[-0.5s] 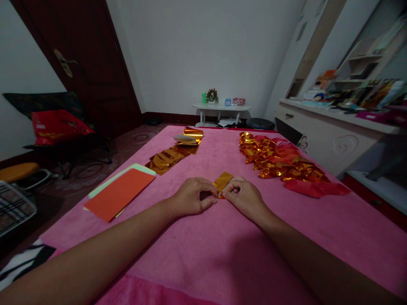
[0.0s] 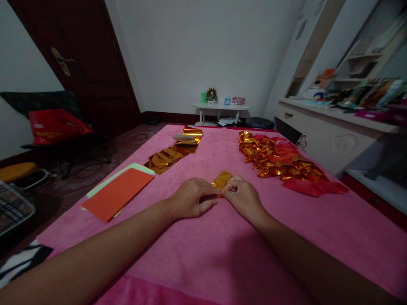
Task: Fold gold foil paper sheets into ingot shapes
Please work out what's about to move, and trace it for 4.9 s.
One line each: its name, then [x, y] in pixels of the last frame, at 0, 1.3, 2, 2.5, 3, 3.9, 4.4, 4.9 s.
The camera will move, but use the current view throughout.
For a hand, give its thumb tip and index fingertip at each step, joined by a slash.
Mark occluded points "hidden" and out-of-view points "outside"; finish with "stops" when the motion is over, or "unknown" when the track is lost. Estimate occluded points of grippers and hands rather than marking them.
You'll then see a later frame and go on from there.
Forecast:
gold foil paper sheet: [222, 181] [224, 185] [211, 164] [210, 164] [208, 167] [214, 162] stops
left hand: [216, 203]/[222, 198] [220, 199]/[221, 200] [218, 177]/[216, 177] [217, 176]/[218, 176] [218, 176]/[218, 177] [215, 179]/[214, 179] stops
right hand: [227, 191]/[226, 196] [225, 179]/[224, 174] [227, 163]/[226, 162] [219, 172]/[222, 183] [218, 174]/[221, 185] [219, 175]/[222, 182] [218, 176]/[218, 182] [217, 178]/[217, 182]

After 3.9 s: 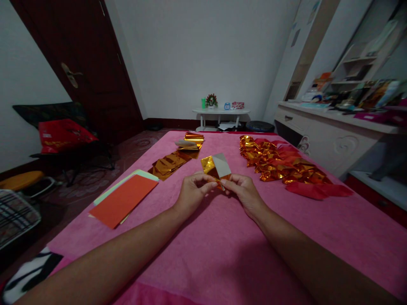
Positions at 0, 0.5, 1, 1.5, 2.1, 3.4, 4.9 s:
gold foil paper sheet: [216, 168] [216, 168] [216, 170] [214, 173] [212, 170] [214, 173] [218, 178]
left hand: [218, 184]/[217, 184] [217, 183]/[216, 184] [218, 184]/[215, 185] [219, 186]/[214, 174] [216, 181]/[208, 168] [217, 184]/[209, 172] [219, 186]/[209, 164]
right hand: [222, 180]/[224, 187] [220, 182]/[221, 187] [219, 183]/[220, 187] [217, 187]/[219, 191] [212, 189]/[216, 196] [219, 183]/[222, 193] [218, 182]/[218, 185]

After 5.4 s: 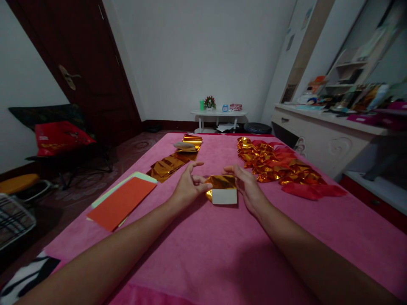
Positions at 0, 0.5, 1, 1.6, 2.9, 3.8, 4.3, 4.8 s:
gold foil paper sheet: [221, 190] [226, 204] [218, 197] [216, 187] [216, 188] [214, 188] [210, 190] [208, 191]
left hand: [215, 185]/[204, 165] [222, 194]/[214, 170] [212, 193]/[213, 176] [211, 185]/[212, 178] [207, 194]/[215, 193] [210, 199]/[215, 190] [208, 205]/[211, 205] [205, 210]/[208, 211]
right hand: [230, 168]/[224, 171] [218, 187]/[218, 190] [224, 191]/[220, 187] [232, 195]/[224, 194] [231, 196]/[222, 193] [224, 192]/[220, 195] [218, 200]/[212, 202] [214, 198]/[212, 198]

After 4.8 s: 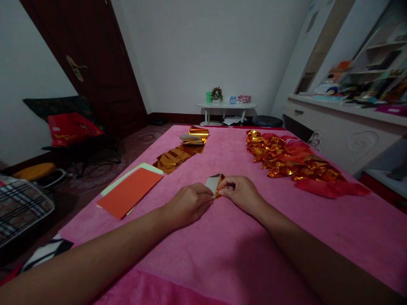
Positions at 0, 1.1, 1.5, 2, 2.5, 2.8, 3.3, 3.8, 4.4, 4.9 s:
gold foil paper sheet: [215, 185] [215, 184] [215, 182] [215, 182] [214, 183] [220, 182] [222, 182] stops
left hand: [212, 203]/[215, 204] [214, 203]/[218, 202] [213, 202]/[222, 197] [212, 202]/[219, 199] [199, 200]/[215, 193] [211, 195]/[219, 194] [219, 197]/[223, 197] [221, 191]/[225, 194] [221, 189]/[223, 185] [221, 189]/[223, 184]
right hand: [221, 192]/[219, 192] [223, 191]/[220, 191] [222, 190]/[220, 190] [220, 193]/[219, 196] [222, 195]/[216, 193] [232, 191]/[224, 193] [230, 190]/[228, 195] [228, 192]/[223, 191] stops

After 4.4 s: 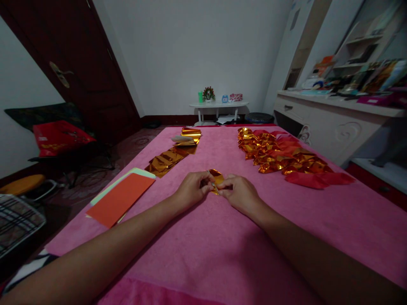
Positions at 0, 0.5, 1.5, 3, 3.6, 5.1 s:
gold foil paper sheet: [216, 180] [216, 180] [216, 180] [211, 180] [214, 180] [230, 179]
left hand: [213, 188]/[215, 185] [213, 189]/[215, 183] [210, 188]/[215, 186] [204, 173]/[207, 161] [205, 177]/[216, 175] [223, 177]/[220, 181]
right hand: [219, 191]/[214, 189] [219, 191]/[216, 190] [221, 192]/[220, 188] [219, 194]/[217, 192] [227, 189]/[219, 187] [244, 182]/[245, 189]

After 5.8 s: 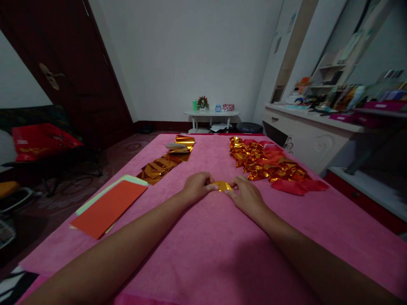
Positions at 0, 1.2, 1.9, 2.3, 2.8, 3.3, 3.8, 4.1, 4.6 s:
gold foil paper sheet: [222, 186] [210, 174] [209, 176] [213, 175] [217, 173] [215, 172] [212, 173] [212, 177] [213, 176]
left hand: [218, 188]/[212, 185] [207, 168]/[208, 177] [206, 169]/[205, 180] [203, 168]/[201, 169] [211, 176]/[213, 172] [209, 174]/[210, 171] [204, 176]/[210, 171] [205, 177]/[209, 174] [206, 173]/[203, 179]
right hand: [229, 190]/[232, 189] [216, 172]/[216, 178] [216, 172]/[220, 183] unknown

